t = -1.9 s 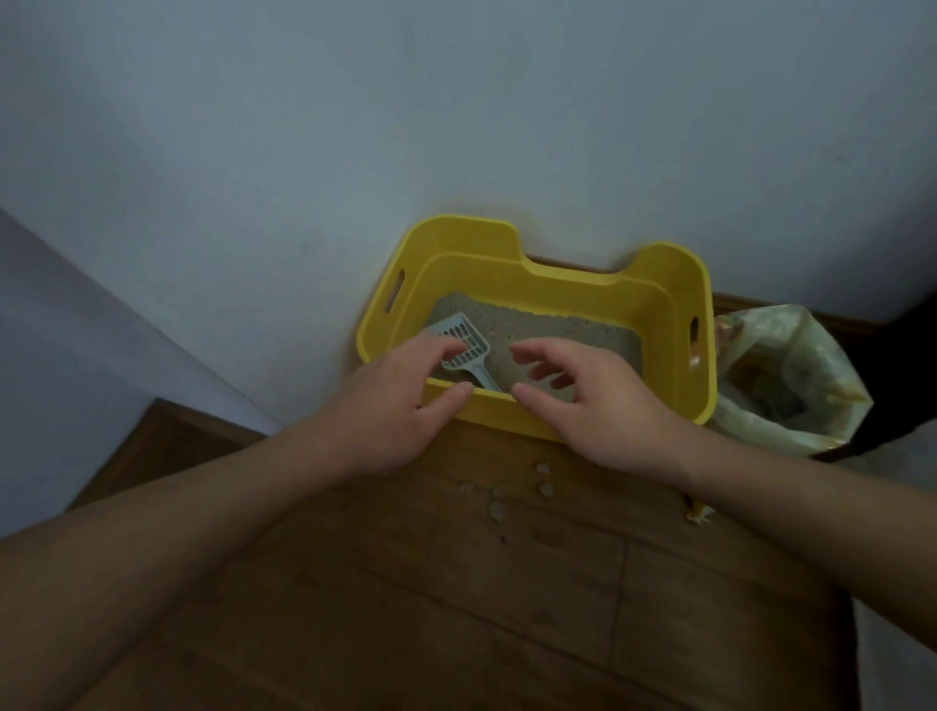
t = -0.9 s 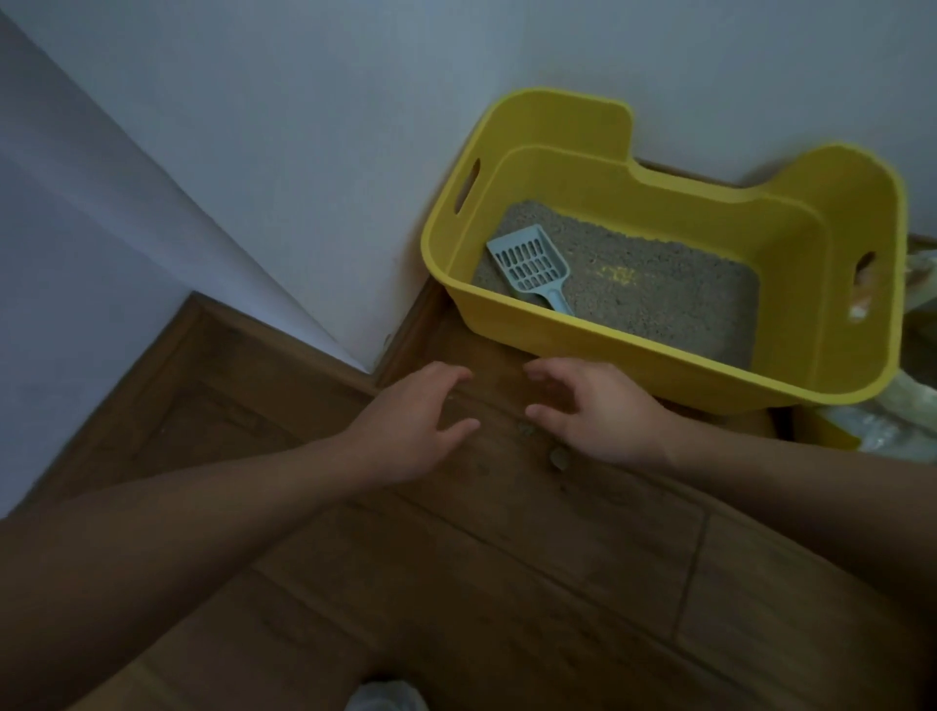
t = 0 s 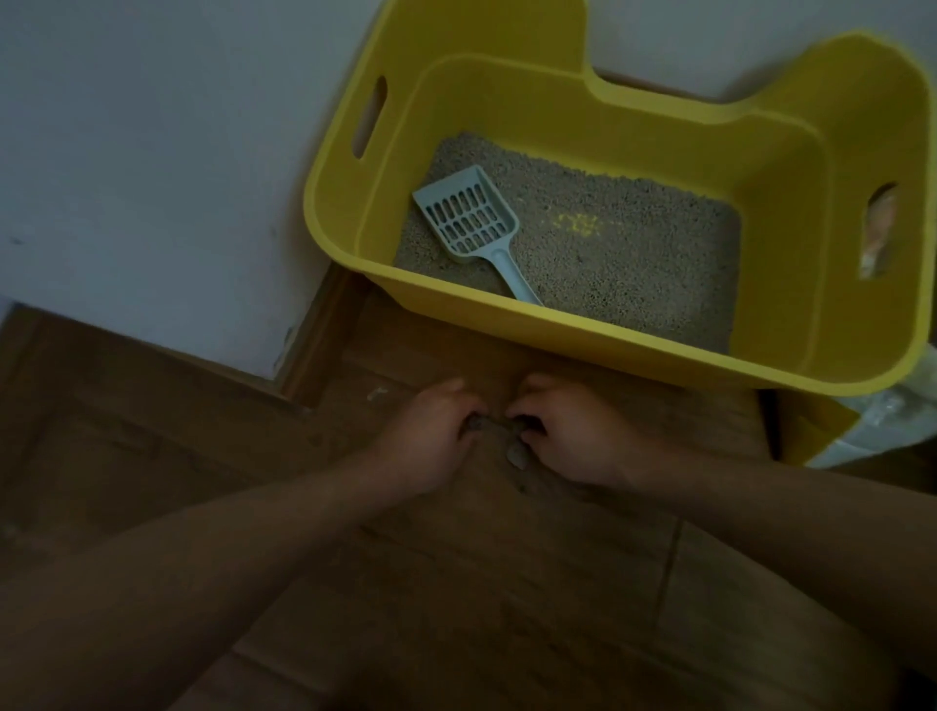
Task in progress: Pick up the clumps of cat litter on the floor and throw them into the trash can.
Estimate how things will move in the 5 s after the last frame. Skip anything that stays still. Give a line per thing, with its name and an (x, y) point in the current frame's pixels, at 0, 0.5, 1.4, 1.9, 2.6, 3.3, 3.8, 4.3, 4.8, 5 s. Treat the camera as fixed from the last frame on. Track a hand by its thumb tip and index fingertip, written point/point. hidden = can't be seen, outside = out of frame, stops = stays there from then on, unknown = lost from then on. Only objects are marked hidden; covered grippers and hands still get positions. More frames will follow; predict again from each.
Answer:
bunch of grey cat litter clumps: (477, 424) (476, 423) (530, 420) (559, 405) (563, 408) (525, 417) (495, 448) (512, 463) (516, 468) (513, 483)
smaller bunch of grey cat litter clumps: (518, 424) (524, 422) (638, 420) (613, 431) (602, 427) (654, 447) (581, 471) (569, 467) (565, 518) (583, 537)
left hand: (478, 429)/(489, 413) (483, 434)/(496, 418) (546, 435)/(552, 405) (558, 410)/(584, 378) (565, 416)/(575, 402) (536, 427)/(542, 409) (510, 465)/(515, 431) (515, 465)/(547, 440) (518, 473)/(532, 444) (515, 493)/(526, 465)
right hand: (524, 433)/(502, 423) (526, 426)/(504, 422) (623, 435)/(611, 400) (583, 448)/(589, 413) (580, 443)/(583, 420) (626, 462)/(642, 442) (560, 480)/(558, 444) (551, 478)/(550, 448) (544, 529)/(540, 498) (562, 547)/(558, 512)

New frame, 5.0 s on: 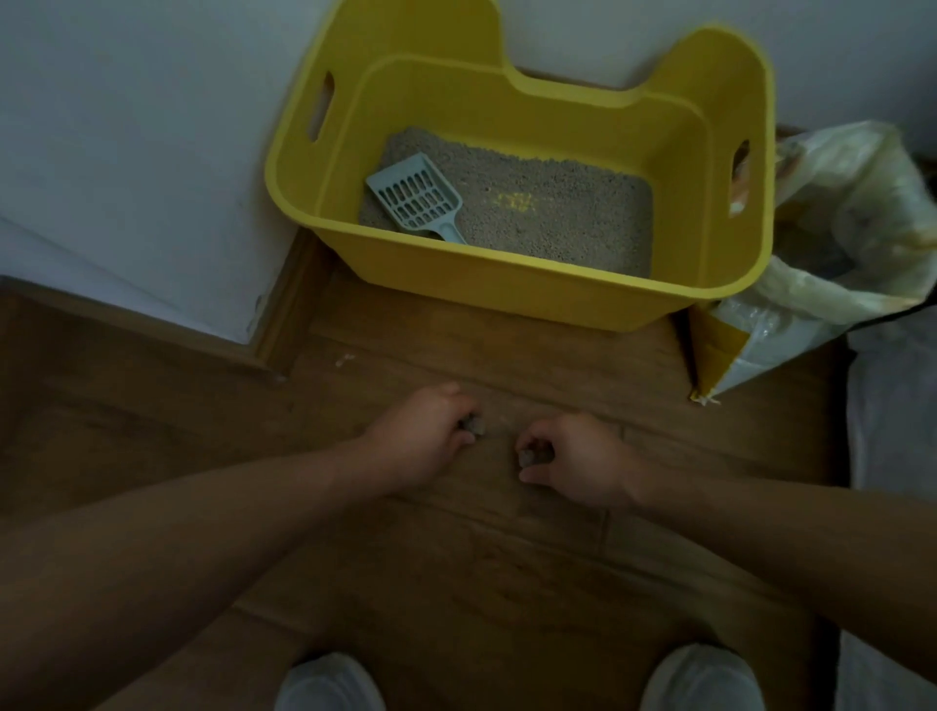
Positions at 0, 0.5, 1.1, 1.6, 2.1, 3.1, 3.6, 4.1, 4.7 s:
bunch of grey cat litter clumps: (471, 424) (478, 435) (440, 333) (458, 266) (437, 259) (352, 396) (342, 411) (350, 388) (437, 310)
smaller bunch of grey cat litter clumps: (531, 456) (539, 441) (511, 349) (535, 266) (485, 264) (411, 413) (398, 416) (404, 380) (508, 305)
left hand: (473, 431)/(482, 408) (486, 444)/(494, 419) (456, 352)/(463, 312) (471, 291)/(480, 252) (450, 283)/(463, 245) (360, 412)/(359, 385) (352, 420)/(347, 392) (363, 396)/(361, 369) (458, 327)/(457, 290)
right hand: (516, 471)/(513, 446) (525, 463)/(521, 435) (499, 377)/(492, 341) (514, 296)/(512, 261) (468, 292)/(471, 262) (400, 433)/(388, 404) (390, 432)/(402, 431) (388, 400)/(381, 392) (483, 330)/(481, 316)

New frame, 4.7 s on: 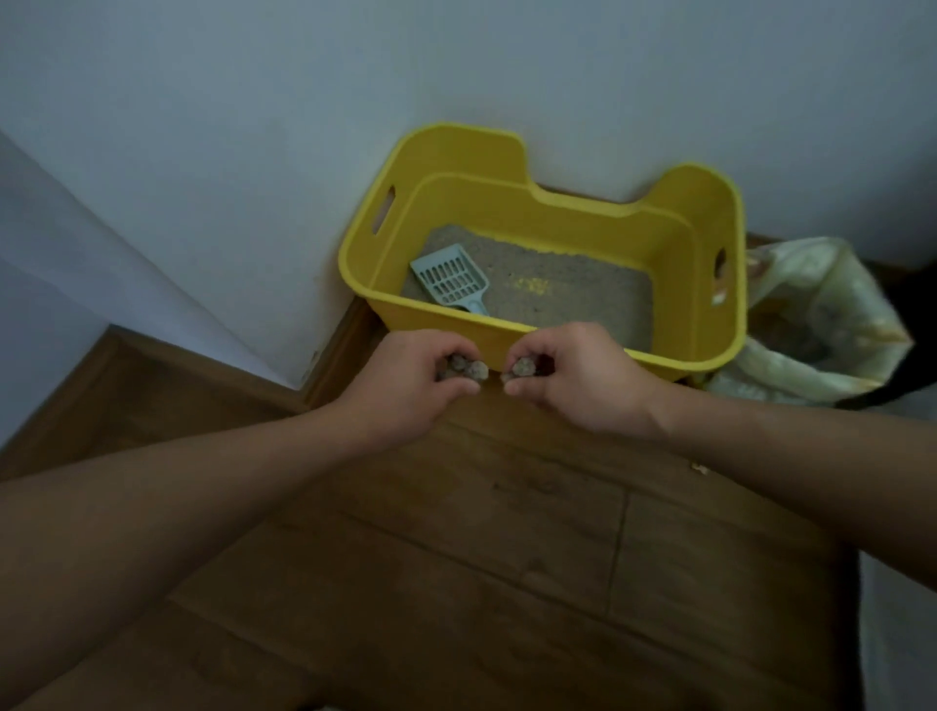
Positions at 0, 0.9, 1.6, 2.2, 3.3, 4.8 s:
bunch of grey cat litter clumps: (466, 368) (604, 236) outside hidden hidden hidden
smaller bunch of grey cat litter clumps: (524, 367) (669, 244) outside hidden hidden hidden
left hand: (482, 383)/(483, 353) (620, 257)/(626, 225) outside unknown
right hand: (502, 387)/(502, 375) (637, 260)/(636, 244) outside unknown

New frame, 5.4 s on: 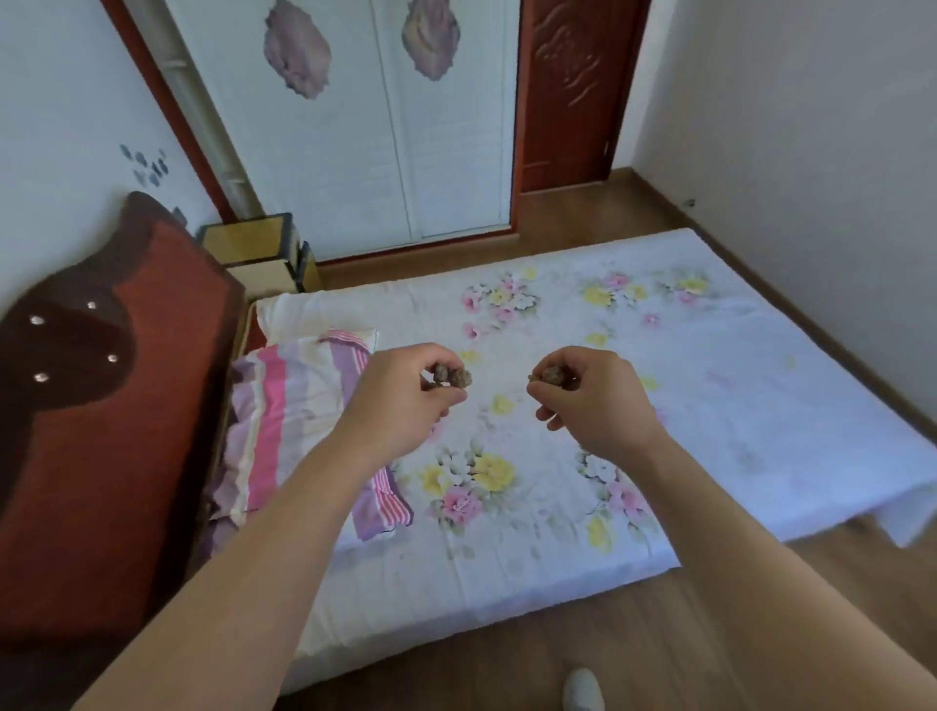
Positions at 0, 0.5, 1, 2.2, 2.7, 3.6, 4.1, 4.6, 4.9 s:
bunch of grey cat litter clumps: (451, 377) (852, 394) outside outside outside outside outside outside outside
smaller bunch of grey cat litter clumps: (553, 377) outside outside outside outside outside outside outside outside
left hand: (457, 394)/(462, 380) (847, 413)/(872, 405) outside outside outside outside outside outside outside
right hand: (538, 384)/(538, 389) outside outside outside outside outside outside outside outside

